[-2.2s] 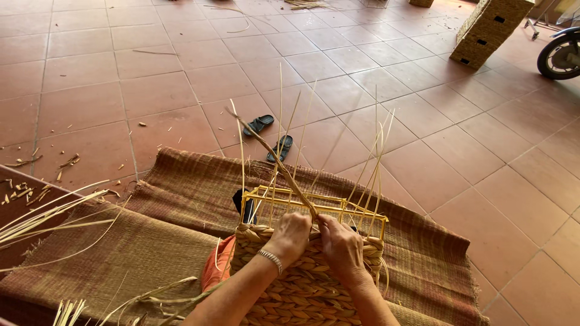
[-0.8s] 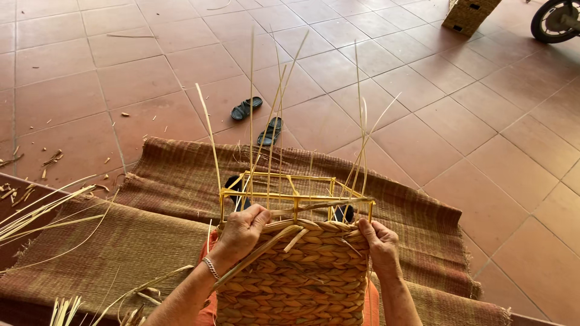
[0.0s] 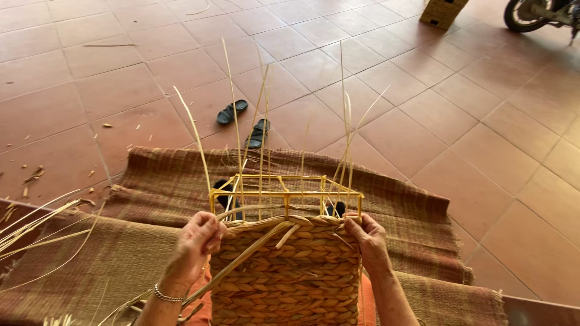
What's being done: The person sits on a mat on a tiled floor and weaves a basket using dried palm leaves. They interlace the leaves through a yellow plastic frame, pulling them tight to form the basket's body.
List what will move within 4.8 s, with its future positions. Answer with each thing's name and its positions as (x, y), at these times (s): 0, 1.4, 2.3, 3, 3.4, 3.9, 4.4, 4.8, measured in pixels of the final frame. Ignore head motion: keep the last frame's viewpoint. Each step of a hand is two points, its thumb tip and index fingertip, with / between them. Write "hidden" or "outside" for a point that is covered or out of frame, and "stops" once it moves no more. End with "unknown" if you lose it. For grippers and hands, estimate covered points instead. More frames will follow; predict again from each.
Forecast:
short brown dried leaf strand: (249, 209) hidden (255, 259) (209, 184) (212, 190) (238, 209) (177, 257) (177, 257)
long pale dried leaf strand: (240, 259) (174, 124) (112, 235) (40, 240) (89, 294) (178, 285) (170, 287) (146, 183)
left hand: (214, 218)/(217, 224) (280, 206)/(273, 210) (238, 232)/(243, 223) (252, 215)/(253, 212) (251, 198)/(260, 208) (237, 215)/(230, 207) (240, 261)/(231, 230) (255, 216)/(255, 211)
right hand: (349, 221)/(346, 217) (291, 222)/(287, 215) (284, 212)/(290, 202) (276, 213)/(274, 207) (277, 213)/(275, 212) (269, 221)/(268, 217) (266, 210)/(263, 206) (268, 217)/(270, 213)

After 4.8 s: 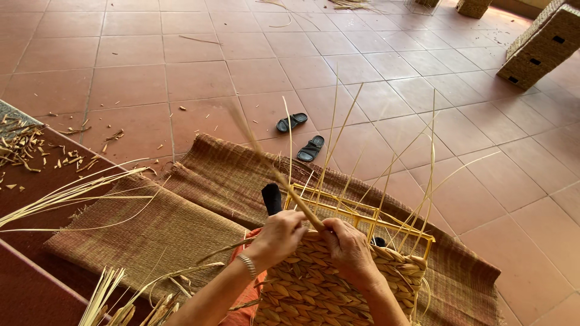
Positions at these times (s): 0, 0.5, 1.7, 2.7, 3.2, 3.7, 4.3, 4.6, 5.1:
woven basket on yellow frame: (340, 270) (341, 271) (341, 273) (336, 280) (332, 293) (319, 294) (337, 292) (342, 286) (352, 274)
short brown dried leaf strand: (231, 246) hidden hidden (268, 223) (255, 224) (250, 226) (250, 229) (296, 236) (290, 201)
long pale dried leaf strand: (281, 181) (245, 172) (210, 214) (249, 265) (260, 272) (245, 294) (230, 304) (283, 277) (297, 263)
thin dried leaf strand: hidden hidden hidden hidden hidden hidden (52, 225) (141, 233) (188, 213)
left hand: (309, 226)/(309, 221) (306, 237)/(307, 240) (270, 212)/(268, 213) (280, 223)/(272, 210) (208, 217)/(200, 213) outside (129, 237)/(130, 232) (290, 233)/(284, 229) (302, 226)/(303, 224)
right hand: (323, 231)/(325, 227) (321, 227)/(319, 224) (302, 236)/(302, 227) (297, 232)/(294, 226) (306, 229)/(307, 229) (304, 231)/(307, 230) (305, 238)/(306, 232) (309, 244)/(310, 241) (318, 225)/(319, 220)

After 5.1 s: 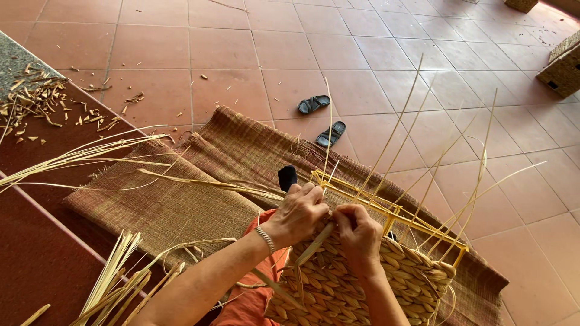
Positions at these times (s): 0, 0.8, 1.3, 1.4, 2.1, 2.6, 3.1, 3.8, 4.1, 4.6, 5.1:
short brown dried leaf strand: (315, 185) (312, 135) (317, 136) (315, 145) (286, 224) (280, 221) hidden hidden hidden hidden hidden
long pale dried leaf strand: (313, 246) (210, 215) (228, 223) (224, 221) (335, 205) (305, 202) (281, 225) (328, 210) (332, 214) (330, 212) (330, 217)
thin dried leaf strand: (213, 185) (187, 218) (205, 226) (201, 222) (206, 250) (196, 247) (210, 251) (239, 216) (229, 234) (222, 162) (315, 178)
left hand: (322, 212)/(323, 210) (322, 192)/(319, 196) (309, 194)/(299, 192) (309, 195)/(306, 193) (304, 189)/(311, 187) (291, 175)/(293, 179) (313, 222)/(316, 223) (305, 228)/(298, 210) (318, 206)/(319, 203) (308, 196)/(312, 197) (314, 195)/(325, 196)
right hand: (338, 213)/(339, 208) (329, 209)/(333, 198) (328, 208)/(334, 194) (327, 208)/(329, 195) (306, 217)/(316, 210) (308, 223)/(304, 205) (326, 222)/(321, 214) (346, 216)/(353, 219) (345, 220)/(350, 221) (345, 221)/(350, 224) (340, 206)/(338, 192)

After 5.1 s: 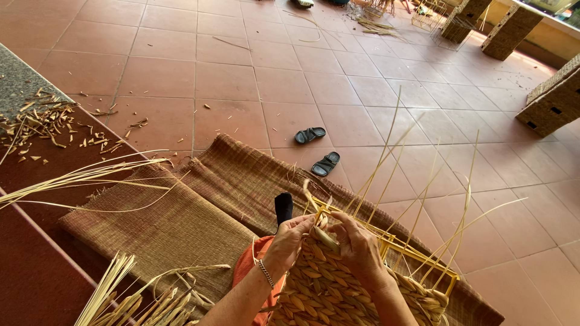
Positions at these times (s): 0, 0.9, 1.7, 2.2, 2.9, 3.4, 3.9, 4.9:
woven basket on yellow frame: (358, 281) (355, 283) (349, 281) (354, 279) (362, 289) (366, 286) (365, 286) (369, 293)
long pale dried leaf strand: (326, 239) (344, 286) (326, 276) (343, 260) (301, 186) (305, 276) (287, 245) (441, 259)
thin dried leaf strand: (313, 201) (319, 213) (340, 252) (362, 266) (409, 325) (409, 325) hidden hidden
left hand: (311, 218)/(321, 219) (312, 233)/(318, 225) (310, 231)/(314, 227) (325, 235)/(327, 224) (315, 223)/(317, 218) (329, 228)/(332, 224) (325, 228)/(320, 231) (336, 248)/(342, 240)
right hand: (336, 229)/(334, 214) (320, 227)/(320, 225) (370, 276)/(377, 281) (360, 289)/(370, 296) (328, 228)/(333, 222) (333, 237)/(333, 233) (348, 239)/(360, 248) (355, 229)/(355, 227)

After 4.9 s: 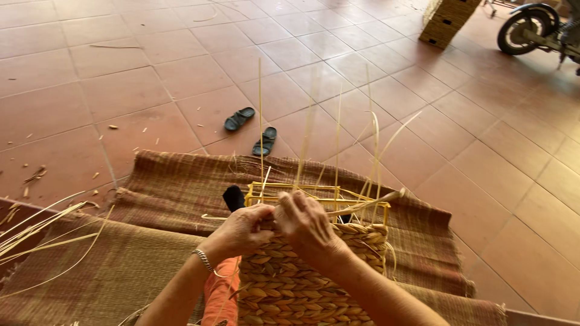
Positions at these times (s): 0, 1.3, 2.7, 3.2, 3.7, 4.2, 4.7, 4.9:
woven basket on yellow frame: (313, 263) (310, 252) (312, 258) (311, 264) (295, 250) (318, 257) (306, 255) (303, 250)
long pale dried leaf strand: (362, 205) (293, 232) (335, 250) (338, 241) (306, 236) (329, 244) (310, 248) (300, 251)
left hand: (272, 232)/(277, 221) (279, 202)/(271, 178) (287, 217)/(280, 217) (279, 203)/(275, 201) (256, 208)/(250, 208) (287, 214)/(281, 212) (267, 214)/(261, 212) (264, 210)/(257, 209)
right hand: (279, 208)/(279, 206) (306, 217)/(313, 217) (300, 213)/(319, 214) (408, 238)/(413, 241) outside outside outside outside

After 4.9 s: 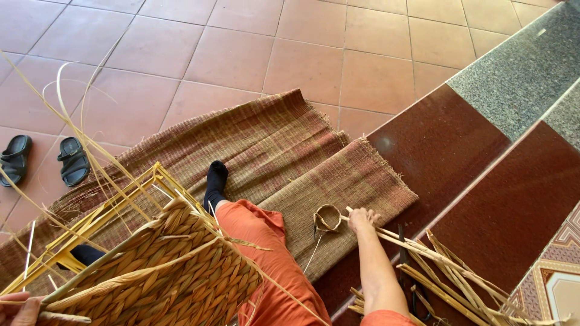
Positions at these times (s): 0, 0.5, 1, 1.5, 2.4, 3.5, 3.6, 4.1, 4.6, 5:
woven basket on yellow frame: (150, 267) (142, 266) (155, 256) (149, 263) (143, 297) (133, 286) (124, 292) (125, 289) (132, 286) (125, 293)
long pale dried leaf strand: (145, 271) (151, 258) (155, 242) (154, 240) hidden hidden hidden hidden hidden hidden
long thick dried leaf strand: (435, 254) (408, 262) (570, 302) outside outside outside outside outside outside outside
left hand: (47, 277)/(37, 283) (47, 279)/(40, 278) (59, 265)/(51, 268) (63, 262)/(53, 266) (77, 293)/(70, 295) (65, 262)/(81, 241) (65, 275)/(77, 242) (75, 256)/(72, 253) (85, 238)/(73, 238) (90, 243)/(88, 235)
right hand: (352, 217)/(351, 213) (359, 199)/(357, 201) (530, 255)/(517, 255) (470, 228)/(456, 223) (99, 263)/(119, 253) (119, 248)/(125, 245) (98, 245)/(93, 243) (89, 244)/(110, 233) (106, 246)/(132, 234) (147, 265)/(151, 252)

